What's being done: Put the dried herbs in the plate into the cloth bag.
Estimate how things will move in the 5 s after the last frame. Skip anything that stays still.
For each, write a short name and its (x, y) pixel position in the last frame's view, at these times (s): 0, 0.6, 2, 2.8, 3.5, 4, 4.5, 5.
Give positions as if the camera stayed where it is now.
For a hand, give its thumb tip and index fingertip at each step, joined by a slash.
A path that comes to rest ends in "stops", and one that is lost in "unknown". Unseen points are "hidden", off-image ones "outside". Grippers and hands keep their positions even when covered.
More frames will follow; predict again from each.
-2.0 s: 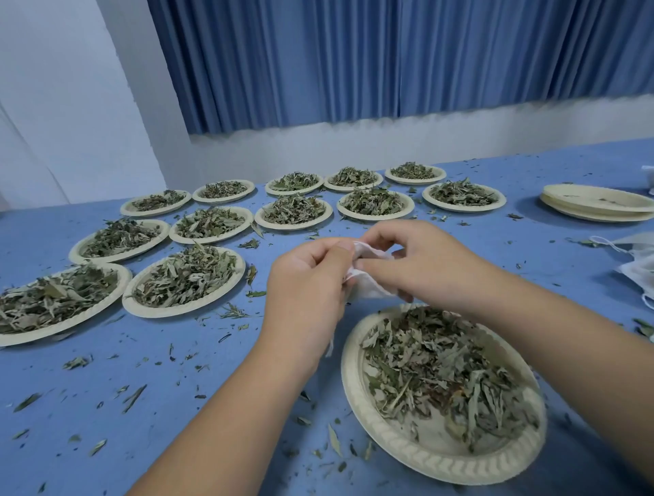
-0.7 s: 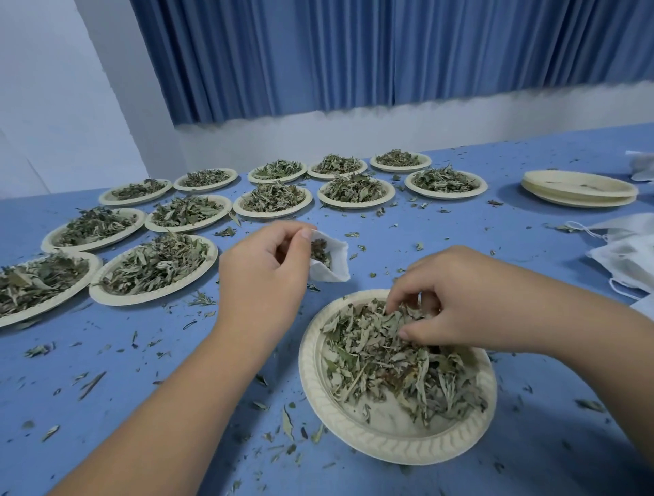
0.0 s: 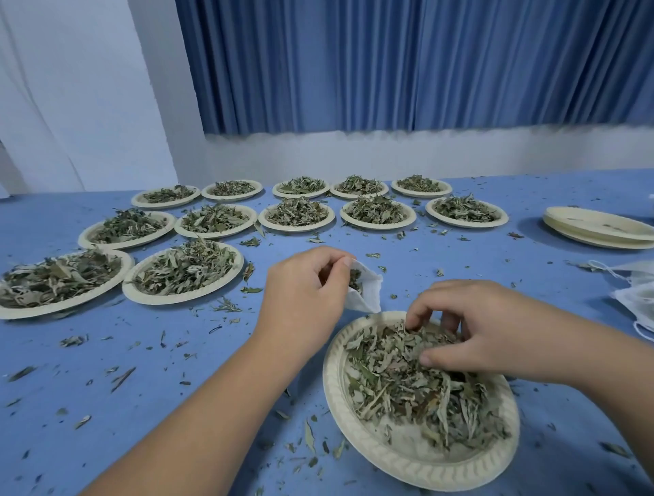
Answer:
small white cloth bag: (362, 287) (368, 289) (384, 309) (378, 313) (369, 283) (362, 294) (363, 273) (353, 283)
handful of dried herbs: (433, 337) (432, 305) (407, 302) (394, 298) (371, 280) hidden hidden hidden
left hand: (343, 256)/(360, 266) (352, 260)/(369, 272) (383, 273)/(404, 286) (377, 268)/(394, 281) (359, 257)/(381, 264) (354, 251)/(375, 255) (344, 247)/(368, 253) (340, 246)/(361, 249)
right hand: (411, 361)/(405, 338) (428, 314)/(415, 296) (382, 304)/(381, 295) (381, 305)/(379, 293) (359, 286)/(363, 260) (356, 268)/(353, 279) (363, 298)/(357, 266) (355, 270)/(362, 271)

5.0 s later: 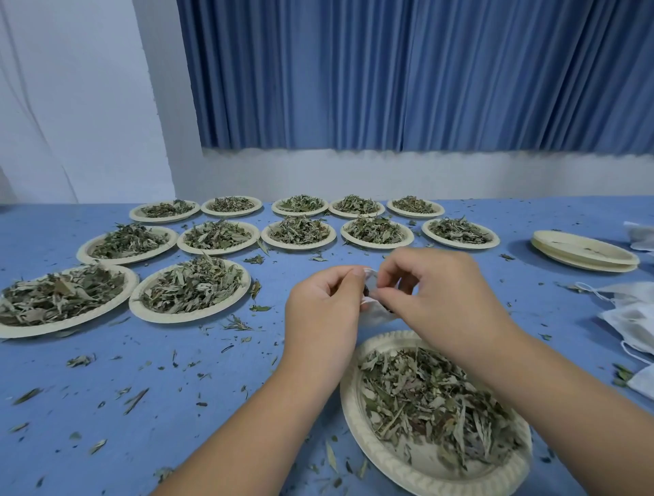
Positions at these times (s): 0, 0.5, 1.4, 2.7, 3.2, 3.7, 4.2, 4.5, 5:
small white cloth bag: (371, 305) (371, 294) (393, 310) (345, 285) (363, 297) (376, 308) (392, 327) (400, 328) (401, 333)
handful of dried herbs: hidden hidden hidden (398, 389) (402, 384) (429, 325) (409, 326) (410, 332) (417, 334)
left hand: (358, 269)/(379, 272) (354, 264)/(377, 268) (384, 279)/(411, 288) (326, 246)/(345, 255) (343, 262)/(362, 273) (362, 276)/(379, 282) (394, 297)/(409, 305) (401, 298)/(416, 307) (404, 305)/(416, 318)
right hand: (372, 292)/(380, 293) (370, 292)/(373, 254) (379, 298)/(384, 295) (380, 425)/(351, 360) (380, 396)/(366, 383) (418, 327)/(409, 313) (409, 317)/(413, 327) (415, 319)/(427, 337) (412, 321)/(418, 333)

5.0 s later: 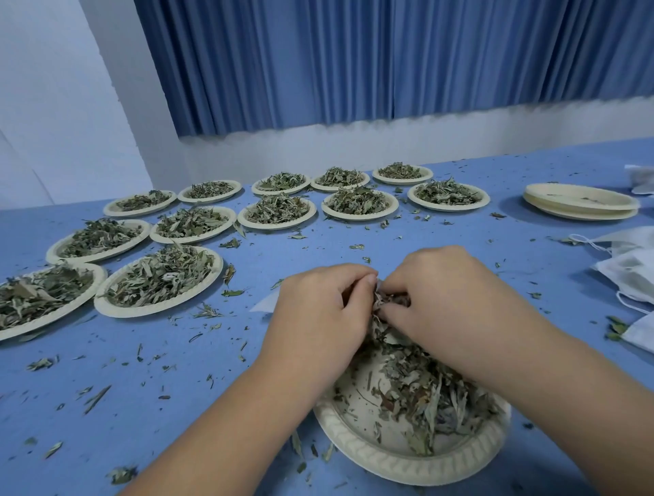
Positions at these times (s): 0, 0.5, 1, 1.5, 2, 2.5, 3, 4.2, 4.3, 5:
small white cloth bag: (368, 305) (362, 309) (355, 314) (358, 309) (358, 311) (356, 303) (356, 301) (369, 300) (368, 298) (365, 287)
handful of dried herbs: (386, 305) (383, 301) (372, 296) (373, 288) (371, 292) (369, 282) (362, 277) (373, 283) (373, 279) hidden
left hand: (370, 275)/(383, 288) (368, 273)/(388, 281) (361, 264)/(380, 273) (360, 262)/(384, 270) (357, 262)/(378, 270) (341, 252)/(361, 258) (346, 253)/(363, 258) (361, 257)/(382, 266) (358, 253)/(378, 262) (355, 251)/(382, 251)
right hand: (380, 291)/(388, 304) (362, 297)/(363, 296) (356, 310)/(361, 282) (360, 299)/(368, 286) (361, 285)/(353, 281) (342, 332)/(366, 265) (361, 286)/(363, 278) (363, 294)/(375, 273) (360, 286)/(376, 257) (354, 270)/(345, 274)

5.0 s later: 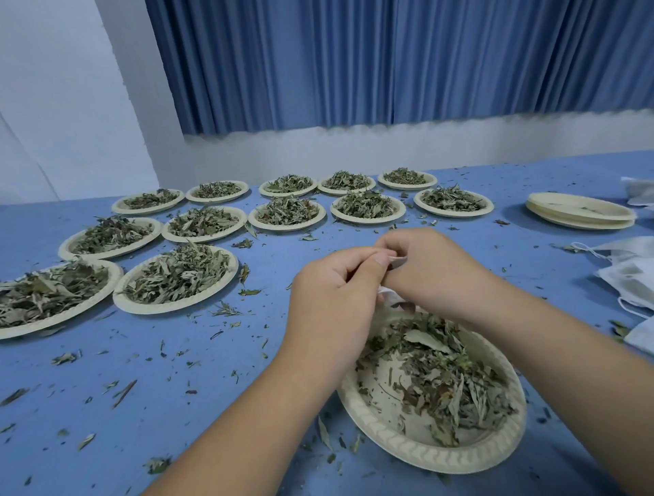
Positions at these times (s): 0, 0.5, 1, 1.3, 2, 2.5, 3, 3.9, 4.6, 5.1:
small white cloth bag: (388, 288) (383, 290) (382, 286) (384, 293) (345, 263) (356, 276) (367, 285) (386, 305) (387, 313) (385, 311)
handful of dried herbs: hidden hidden hidden hidden (432, 373) (429, 383) (421, 383) (427, 314) (413, 311) (406, 304)
left hand: (381, 254)/(409, 255) (378, 250)/(400, 254) (374, 249)/(398, 258) (367, 251)/(389, 264) (321, 228)/(341, 236) (336, 241)/(352, 248) (350, 251)/(366, 263) (381, 268)/(397, 280) (391, 278)/(412, 290) (382, 268)/(406, 281)
right hand: (375, 272)/(368, 276) (377, 266)/(372, 274) (377, 275)/(367, 273) (361, 274)/(377, 277) (424, 426)/(377, 340) (415, 441)/(367, 360) (406, 400)/(373, 373) (401, 308)/(401, 300) (386, 301)/(392, 296) (387, 295)/(382, 298)

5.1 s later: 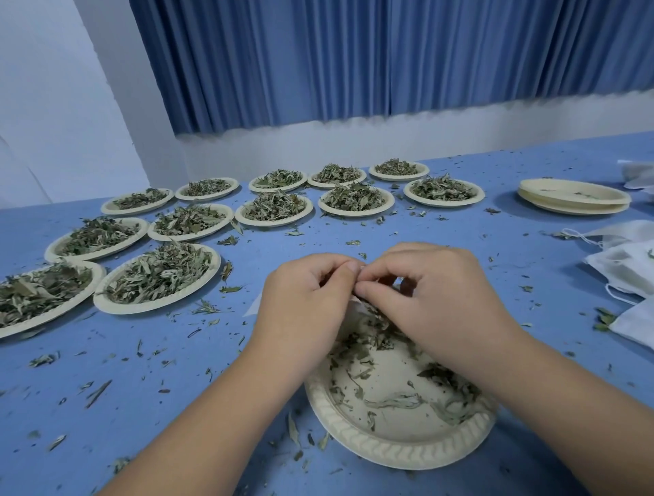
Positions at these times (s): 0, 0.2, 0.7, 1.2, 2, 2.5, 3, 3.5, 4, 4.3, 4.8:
small white cloth bag: (356, 305) (345, 295) (344, 294) (358, 302) (361, 302) (365, 305) (364, 303) (364, 307) (364, 290) (363, 301) (358, 280)
handful of dried herbs: (376, 297) (364, 287) (371, 278) (383, 278) (371, 283) (375, 281) (368, 283) (369, 284) (360, 277) hidden hidden
left hand: (352, 261)/(376, 273) (340, 254)/(361, 261) (337, 252)/(357, 259) (354, 256)/(375, 262) (351, 255)/(372, 261) (354, 258)/(375, 266) (352, 256)/(372, 267) (358, 258)/(378, 269) (349, 251)/(372, 262) (357, 254)/(380, 267) (338, 243)/(361, 256)
right hand: (357, 288)/(352, 291) (359, 270)/(359, 246) (354, 294)/(364, 270) (359, 290)/(350, 266) (366, 280)/(352, 268) (359, 288)/(364, 276) (374, 284)/(370, 252) (357, 292)/(369, 265) (347, 286)/(344, 297) (363, 277)/(368, 291) (366, 273)/(372, 263)

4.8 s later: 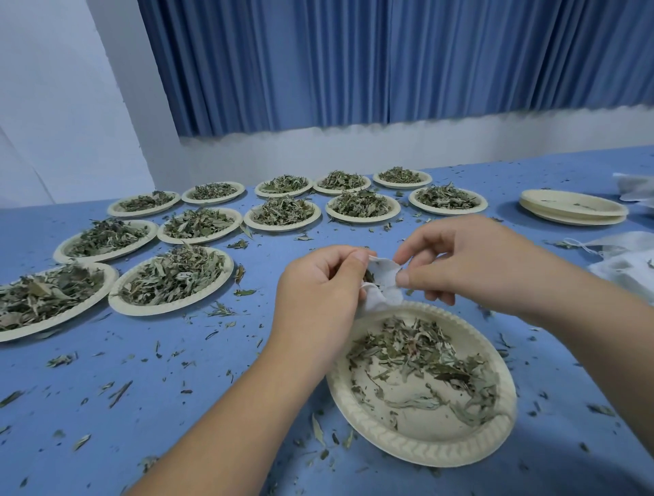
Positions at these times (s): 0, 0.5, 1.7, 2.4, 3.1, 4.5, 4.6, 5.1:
small white cloth bag: (380, 284) (374, 279) (376, 285) (358, 275) (382, 299) (391, 313) (390, 313) (384, 312)
handful of dried herbs: hidden (430, 359) (430, 359) (429, 353) (435, 314) (403, 308) (403, 313) (400, 306)
left hand: (361, 249)/(384, 261) (354, 245)/(377, 252) (354, 254)/(380, 263) (333, 242)/(354, 248) (369, 268)/(380, 269) (402, 278)/(416, 269) (399, 276)/(415, 267) (383, 268)/(405, 279)
right hand: (388, 278)/(393, 268) (362, 276)/(381, 248) (490, 439)/(392, 315) (426, 388)/(393, 345) (431, 316)/(413, 296) (390, 319)/(397, 292) (392, 304)/(397, 290) (396, 286)/(405, 272)

